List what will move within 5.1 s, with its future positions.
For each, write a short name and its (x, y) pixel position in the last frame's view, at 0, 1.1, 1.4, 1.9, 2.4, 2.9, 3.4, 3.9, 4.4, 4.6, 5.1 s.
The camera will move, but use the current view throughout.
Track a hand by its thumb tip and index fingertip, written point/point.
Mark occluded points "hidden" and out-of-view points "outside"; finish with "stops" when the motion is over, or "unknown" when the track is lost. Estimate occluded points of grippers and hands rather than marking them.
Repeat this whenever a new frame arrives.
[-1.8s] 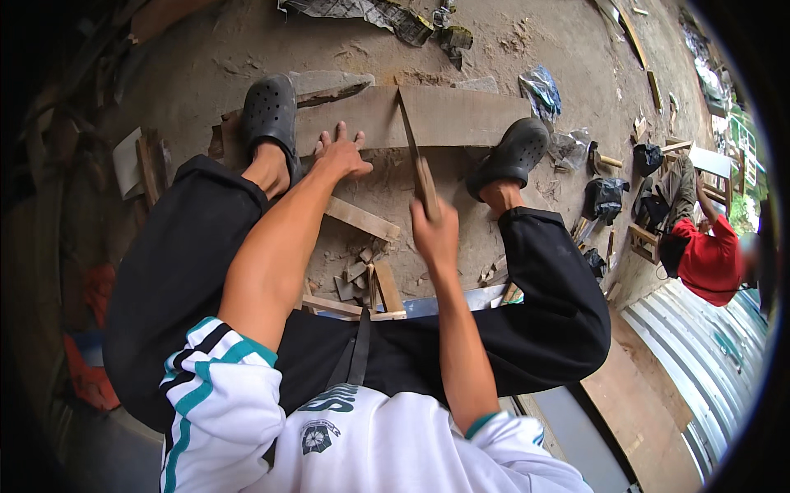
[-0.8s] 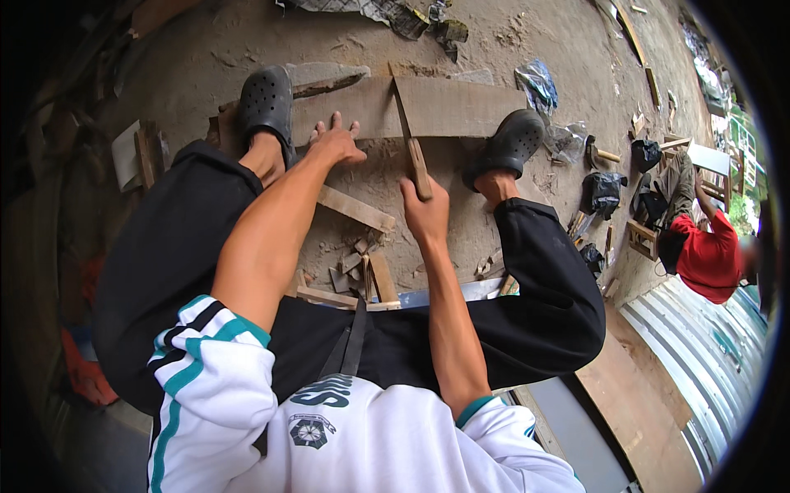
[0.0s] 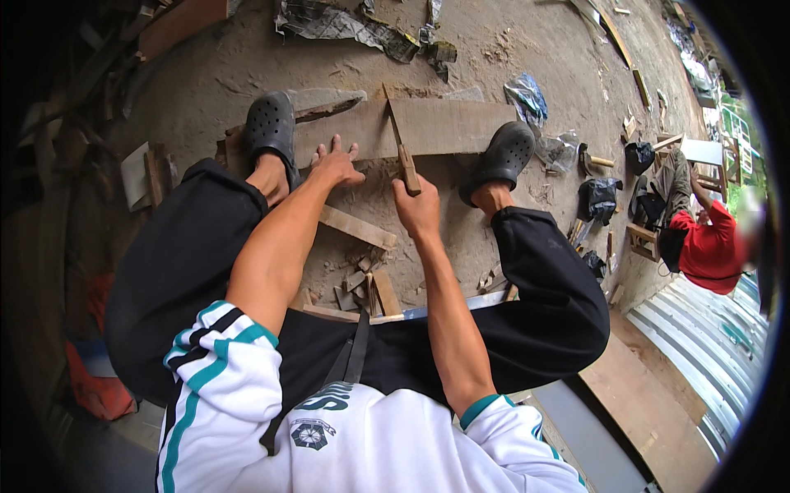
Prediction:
hand saw with wooden handle: (401, 144) (409, 184) (402, 159) (402, 160) (406, 179) (400, 198) (397, 185) (400, 151) (403, 141) (396, 202) (397, 185)
left hand: (357, 179)/(354, 143) (344, 152)/(334, 152) (346, 168)/(340, 166) (334, 159)/(329, 159) (328, 160)/(324, 162) (335, 159)/(329, 149) (332, 169)/(326, 153) (347, 171)/(341, 155) (345, 175)/(343, 159) (327, 165)/(323, 151) (341, 166)/(336, 148)
right hand: (398, 183)/(404, 193) (405, 226)/(410, 236) (400, 196)/(403, 203) (401, 198)/(409, 208) (406, 224)/(409, 231) (400, 244)/(403, 251) (399, 234)/(404, 243) (402, 195)/(407, 205) (402, 184)/(407, 194) (395, 249)/(401, 255) (397, 237)/(402, 242)

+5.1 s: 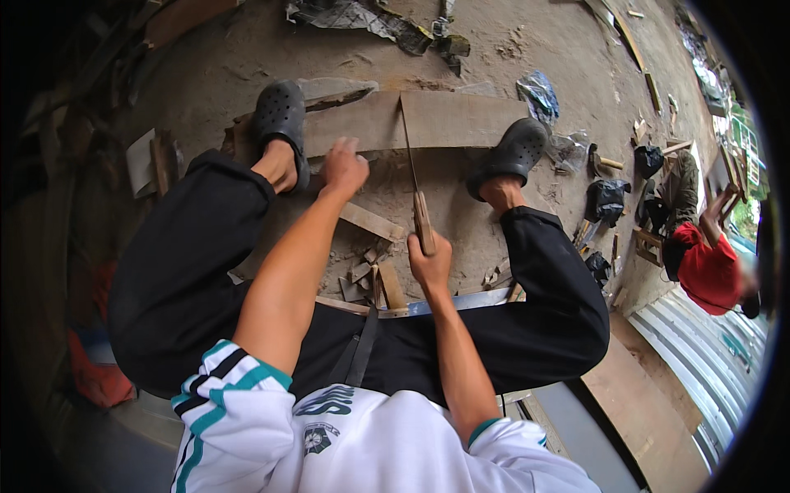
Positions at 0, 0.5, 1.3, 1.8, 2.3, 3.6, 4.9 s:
hand saw with wooden handle: (415, 180) (415, 168) (417, 190) (424, 178) (420, 179) (419, 142) (422, 181)
left hand: (359, 157)/(355, 138) (368, 177)/(362, 153) (351, 175)/(347, 144) (352, 168)/(348, 137) (357, 175)/(351, 136) (365, 180)/(355, 138) (367, 177)/(353, 139)
right hand: (411, 231)/(416, 237) (409, 216)/(414, 223) (413, 238)/(415, 242) (424, 224)/(429, 232) (416, 233)/(423, 243) (429, 166)/(418, 186) (435, 229)/(424, 251)

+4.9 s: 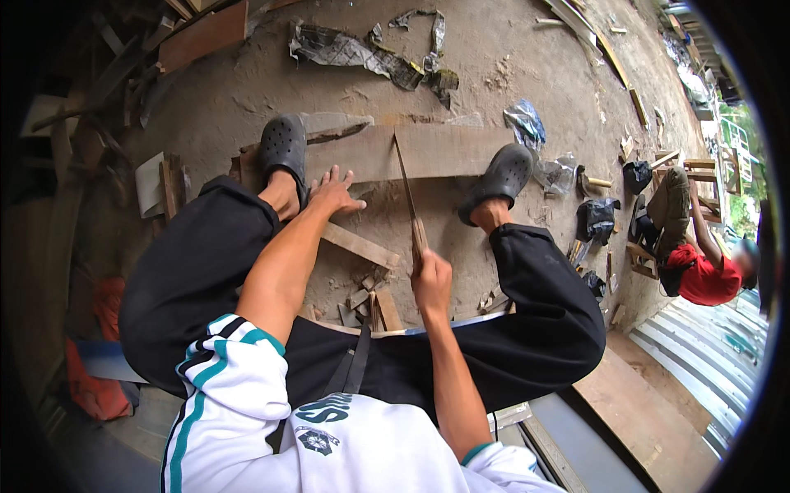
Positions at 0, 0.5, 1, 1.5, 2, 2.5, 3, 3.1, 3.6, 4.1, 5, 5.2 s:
hand saw with wooden handle: (412, 208) (407, 191) (407, 171) (408, 176) (406, 196) (408, 215) (406, 212) (409, 205) (407, 172) (408, 171) (410, 188) (409, 216)
right hand: (426, 252)/(416, 274) (417, 227)/(410, 249) (420, 206)/(411, 225) (422, 212)/(413, 232) (422, 235)/(410, 254) (422, 261)/(413, 283) (415, 261)/(406, 281) (420, 248)/(412, 267) (419, 204)/(412, 225) (419, 204)/(409, 223) (421, 229)/(412, 247) (423, 256)/(415, 276)

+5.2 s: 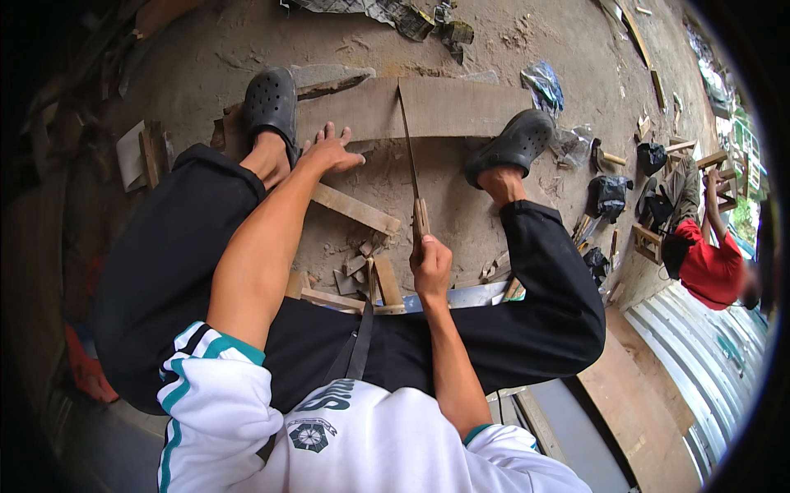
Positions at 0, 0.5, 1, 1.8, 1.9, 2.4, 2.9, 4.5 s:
hand saw with wooden handle: (415, 182) (412, 179) (413, 181) (550, 192) (538, 194) (580, 199) (554, 184) (437, 170)
left hand: (360, 161)/(344, 128) (357, 163)/(341, 128) (361, 158)/(346, 121) (384, 121)/(373, 120) (388, 107)/(378, 89) (401, 225)/(423, 212) (416, 186)/(439, 159) (357, 142)/(365, 105)
right hand: (429, 228)/(419, 249) (425, 222)/(416, 242) (420, 226)/(409, 241) (537, 249)/(541, 250) (528, 256)/(533, 256) (563, 263)/(565, 260) (547, 255)/(547, 254) (430, 214)/(441, 220)

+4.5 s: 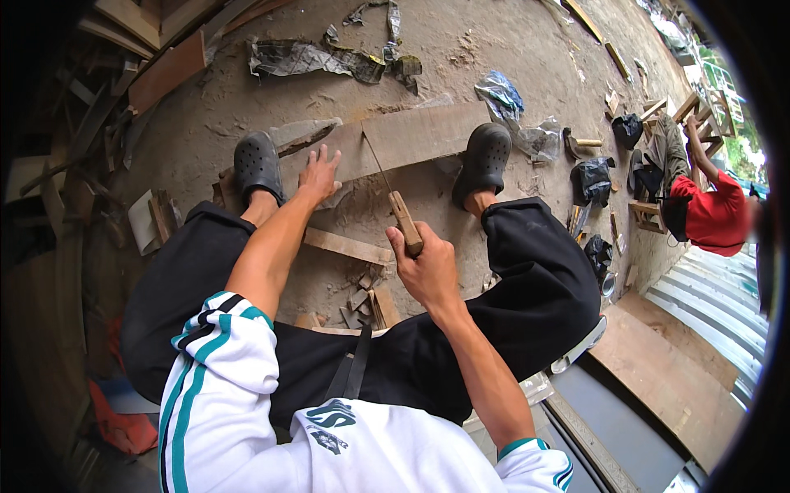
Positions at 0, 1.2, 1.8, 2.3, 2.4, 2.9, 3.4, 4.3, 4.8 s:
hand saw with wooden handle: (391, 192) (378, 163) (378, 158) (380, 178) (387, 188) (384, 168) (378, 177) (380, 178) (385, 217)
right hand: (392, 231)/(407, 235) (383, 196)/(390, 210) (385, 194)/(392, 204) (385, 212)/(392, 222) (389, 223)/(395, 233) (388, 213)/(394, 223) (386, 217)/(391, 224) (384, 222)/(387, 229) (390, 261)/(394, 268)

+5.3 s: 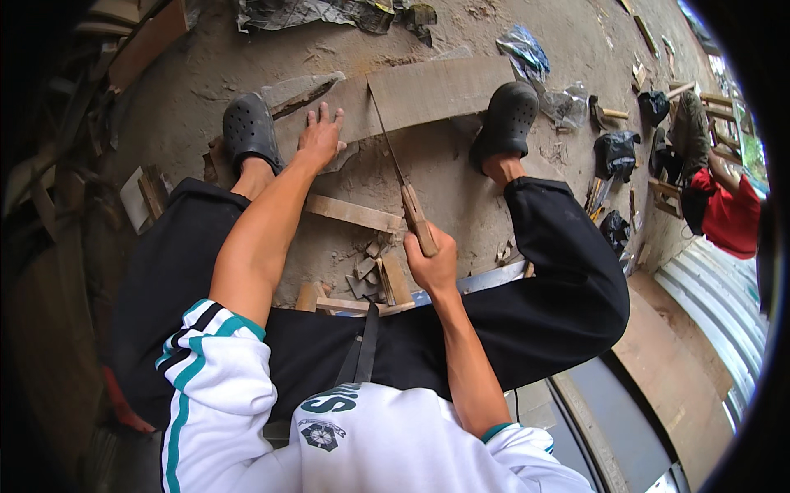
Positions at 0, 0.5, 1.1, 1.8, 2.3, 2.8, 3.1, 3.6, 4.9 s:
hand saw with wooden handle: (401, 177) (395, 145) (396, 174) (391, 135) (396, 172) (395, 166) (398, 177) (398, 161) (392, 153)
right hand: (406, 223)/(410, 229) (403, 202)/(407, 207) (406, 220)/(410, 225) (398, 189)/(402, 195) (399, 216)/(403, 218) (401, 209)/(405, 215) (400, 220)/(404, 224) (403, 206)/(408, 210) (399, 199)/(405, 201)

